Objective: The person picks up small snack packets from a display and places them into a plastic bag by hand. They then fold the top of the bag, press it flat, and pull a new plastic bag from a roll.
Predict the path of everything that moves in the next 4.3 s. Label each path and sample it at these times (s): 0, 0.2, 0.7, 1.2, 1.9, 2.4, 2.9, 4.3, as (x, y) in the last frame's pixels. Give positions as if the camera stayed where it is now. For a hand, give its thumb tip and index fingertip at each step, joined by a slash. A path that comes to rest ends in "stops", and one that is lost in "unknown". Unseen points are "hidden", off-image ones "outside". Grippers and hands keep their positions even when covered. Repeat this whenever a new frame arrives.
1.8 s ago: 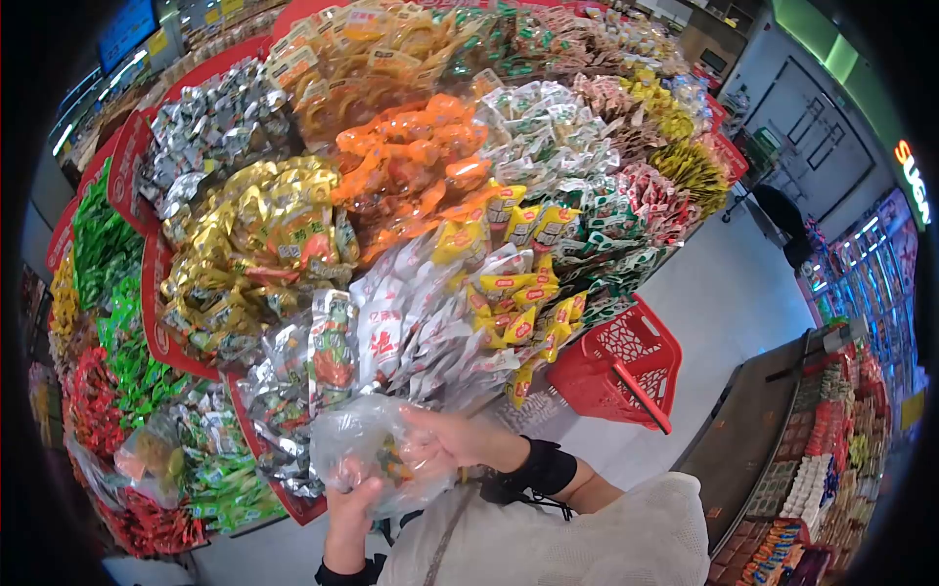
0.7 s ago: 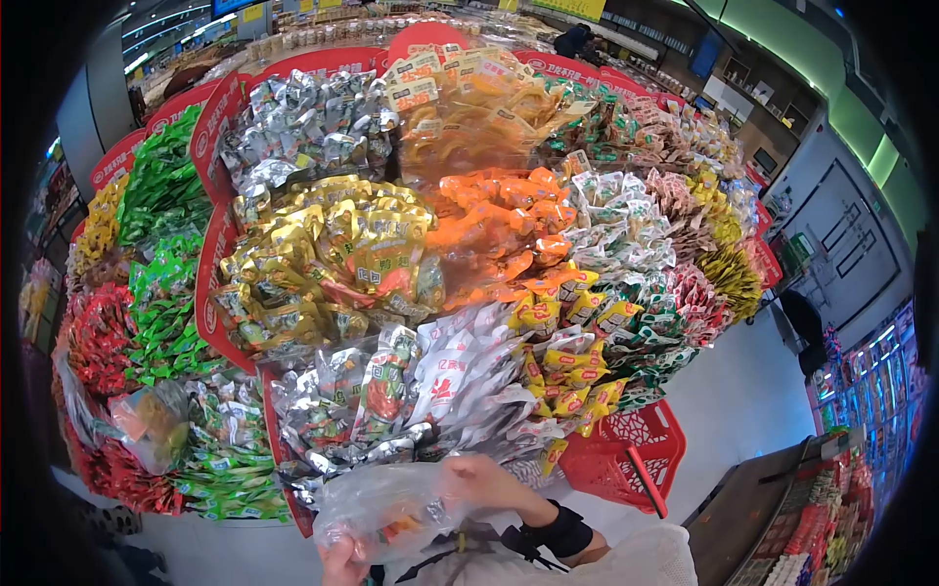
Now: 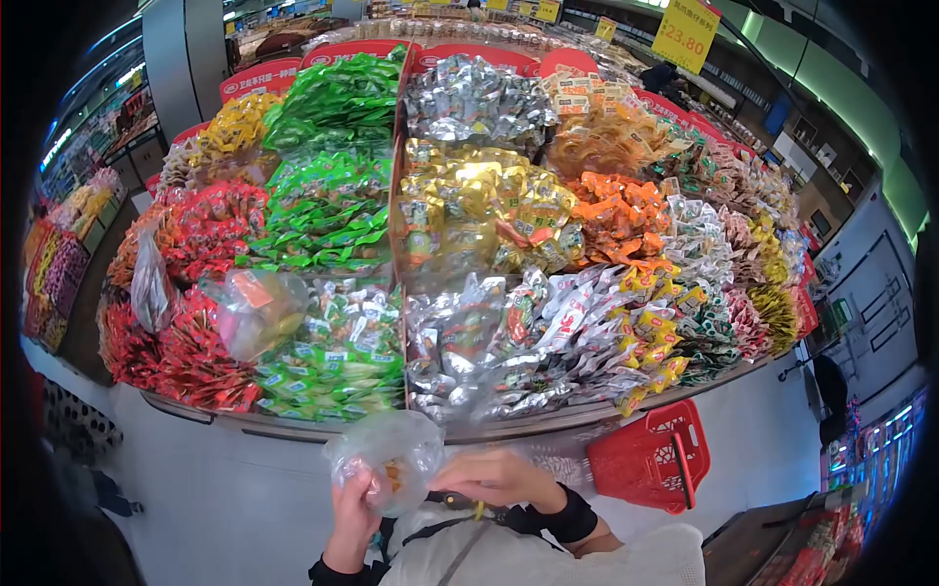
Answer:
clear plastic bag: (386, 459) (355, 489) (266, 552) (213, 569) (120, 486) (85, 451) (58, 415) (71, 264)
orange snack packet: hidden hidden hidden hidden (127, 483) (91, 453) (60, 414) (89, 234)
left hand: (363, 469)/(368, 478) (329, 496)/(335, 510) (238, 561)/(251, 570) (191, 580)/outside (107, 497)/(115, 505) (77, 459)/(82, 466) unknown
right hand: (456, 487)/(443, 483) (374, 512)/(368, 506) (296, 565)/(289, 558) (239, 582)/(230, 572) (132, 478)/(128, 475) (92, 448)/(92, 440) (63, 412)/(62, 409) (91, 228)/(92, 224)

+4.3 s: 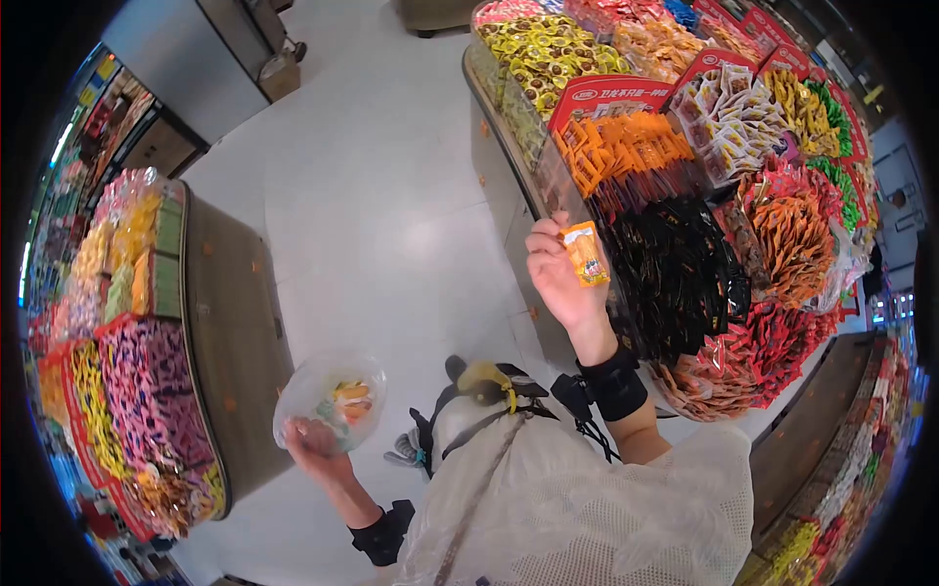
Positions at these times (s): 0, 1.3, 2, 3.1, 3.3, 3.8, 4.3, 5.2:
clear plastic bag: (332, 404) (378, 25) outside outside outside outside outside outside
orange snack packet: (585, 253) (526, 38) outside (531, 6) (559, 11) (651, 18) hidden hidden
left hand: (284, 424)/(302, 436) (352, 15)/(352, 21) outside outside outside outside outside outside
right hand: (605, 232)/(565, 214) (534, 36)/(526, 34) (495, 4)/outside (526, 9)/(535, 4) (558, 16)/(562, 7) (650, 20)/(653, 17) outside (512, 3)/(513, 3)

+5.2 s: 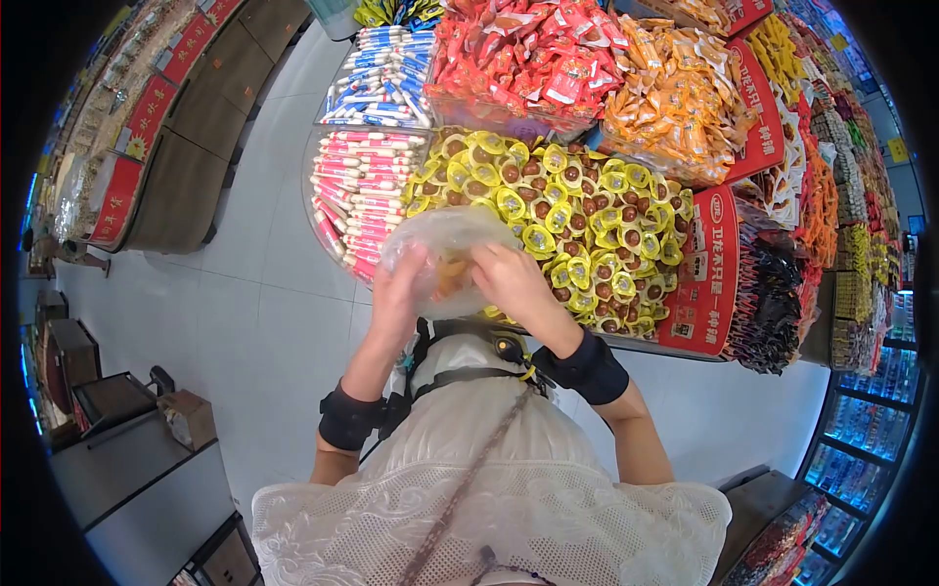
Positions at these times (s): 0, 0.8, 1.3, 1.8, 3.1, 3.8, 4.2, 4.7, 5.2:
clear plastic bag: (448, 261) (458, 258) (458, 260) (456, 258) (458, 272) (463, 269) stops
orange snack packet: (453, 272) (643, 338) (637, 342) (693, 114) hidden hidden hidden hidden hidden
orange snack packet: hidden hidden hidden hidden (448, 283) (539, 302) (591, 323) (660, 266) (668, 275)
left hand: (420, 249)/(427, 248) (412, 247)/(416, 254) (411, 241)/(415, 263) (409, 247)/(412, 259) (420, 257)/(423, 272) (423, 254)/(426, 263) stops
right hand: (483, 267)/(479, 263) (677, 338)/(681, 322) (669, 339)/(675, 327) (717, 127)/(719, 122) (454, 265)/(442, 247) (565, 297)/(574, 291) (610, 316)/(631, 323) (647, 273)/(633, 269) (652, 279)/(642, 279)

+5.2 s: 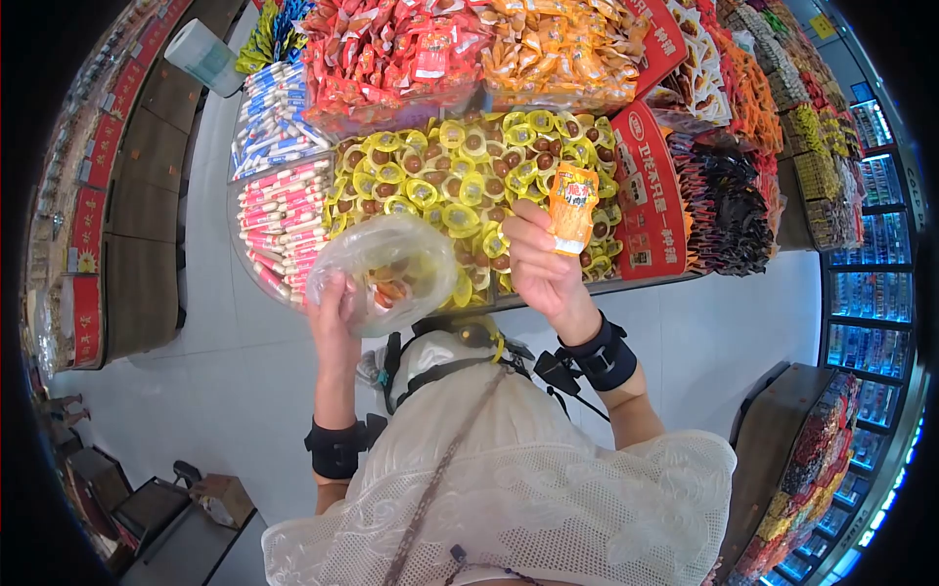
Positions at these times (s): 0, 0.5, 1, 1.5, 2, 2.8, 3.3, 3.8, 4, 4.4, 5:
clear plastic bag: (383, 274) (377, 271) (365, 234) (376, 237) (412, 248) (403, 267) (376, 254) (352, 256) (353, 260) (358, 261) (350, 264)
orange snack packet: (572, 208) (588, 201) outside outside hidden hidden hidden hidden hidden hidden hidden
red snack packet: hidden hidden hidden hidden hidden hidden (378, 283) (456, 177) (467, 174) (470, 172) (396, 40)
left hand: (336, 275)/(342, 280) (325, 269)/(331, 273) (308, 229)/(317, 221) (326, 223)/(333, 232) (383, 236)/(386, 238) (368, 250)/(377, 253) (334, 238)/(343, 243) (306, 245)/(317, 255) (307, 249)/(319, 262) (307, 249)/(320, 266) (301, 255)/(311, 268)
right hand: (555, 218)/(545, 222) (570, 210)/(562, 209) outside outside (396, 286)/(384, 280) (414, 295)/(405, 289) (399, 289)/(390, 279) (490, 184)/(489, 177) (500, 185)/(504, 180) (501, 184)/(508, 180) (414, 44)/(420, 39)

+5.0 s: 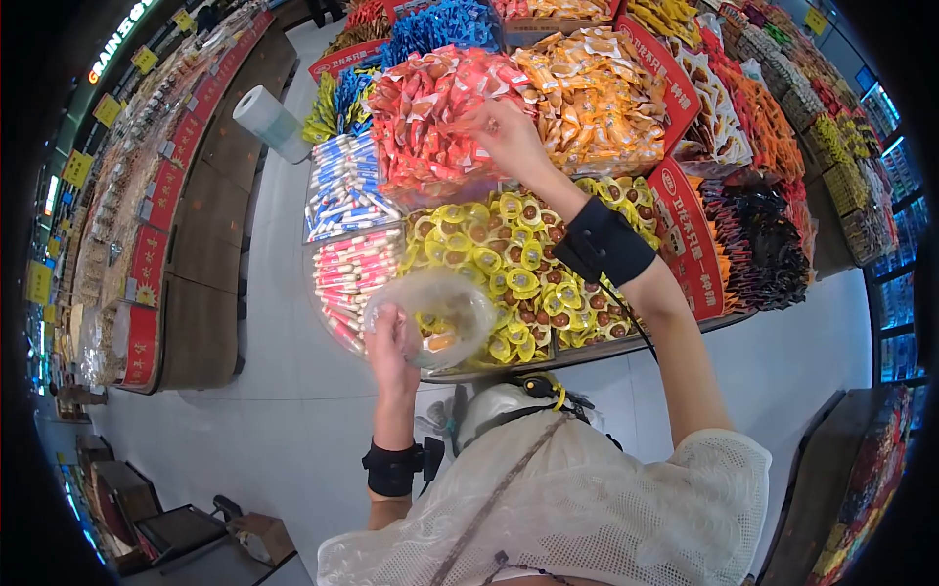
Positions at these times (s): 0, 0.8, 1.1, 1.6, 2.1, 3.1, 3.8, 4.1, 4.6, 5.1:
clear plastic bag: (431, 318) (441, 320) (452, 327) (452, 326) (466, 330) (453, 320) (456, 321) (459, 321) (477, 332) (476, 334)
red snack packet: (461, 127) (452, 157) stops
yellow braised egg packet: hidden hidden hidden hidden hidden (468, 330) (552, 220) hidden hidden hidden
left hand: (389, 308)/(397, 320) (410, 317)/(415, 317) (432, 321)/(434, 323) (419, 308)/(425, 316) (459, 320)/(466, 329) (409, 298)/(421, 306) (403, 302)/(417, 316) (414, 300)/(423, 314) (451, 317)/(455, 322) (453, 322)/(459, 332)
right hand: (475, 130)/(479, 126) (460, 347)/(452, 343) (450, 342)/(431, 320) (463, 348)/(456, 333) (451, 333)/(437, 326) (464, 350)/(452, 337) (575, 204)/(561, 203) (550, 270)/(532, 264) (473, 359)/(465, 351) (459, 360)/(456, 353)

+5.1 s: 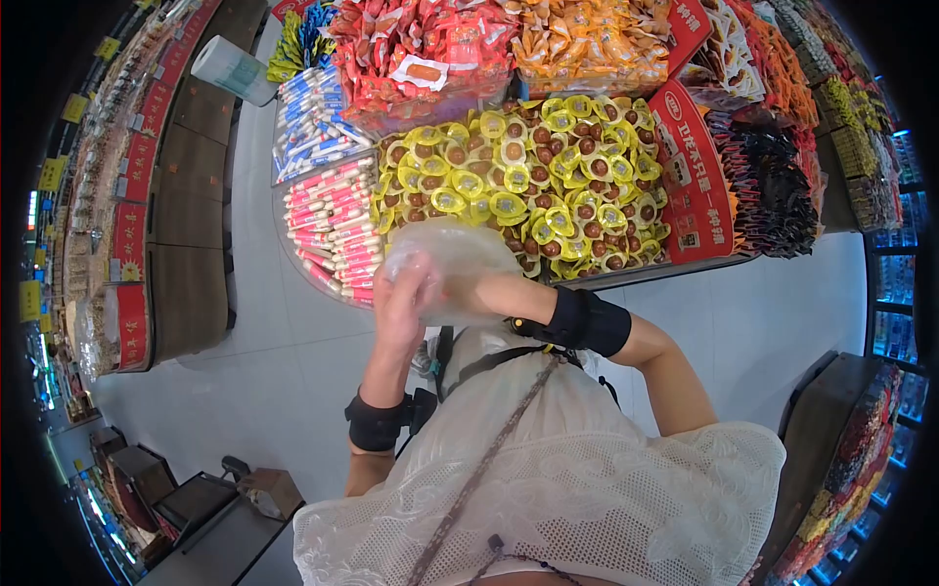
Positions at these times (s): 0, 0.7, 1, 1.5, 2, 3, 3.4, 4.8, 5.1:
clear plastic bag: (448, 271) (437, 273) (415, 267) (401, 271) (430, 278) (439, 273) (392, 262) (402, 272) (389, 273)
yellow braised egg packet: hidden hidden (415, 275) (550, 121) hidden hidden hidden hidden hidden
red snack packet: hidden hidden hidden (413, 291) hidden hidden (438, 259) (507, 1) outside
left hand: (420, 258)/(427, 269) (403, 256)/(412, 269) (368, 256)/(374, 256) (349, 261)/(362, 273) (397, 271)/(403, 279) (400, 274)/(411, 275) (347, 259)/(362, 268) (356, 267)/(368, 274) (343, 271)/(355, 278)
right hand: (439, 297)/(436, 289) (435, 288)/(428, 278) (436, 299)/(423, 287) (546, 145)/(551, 120) (464, 314)/(442, 304) (443, 290)/(435, 277) (474, 271)/(475, 260) (522, 8)/(529, 14) outside

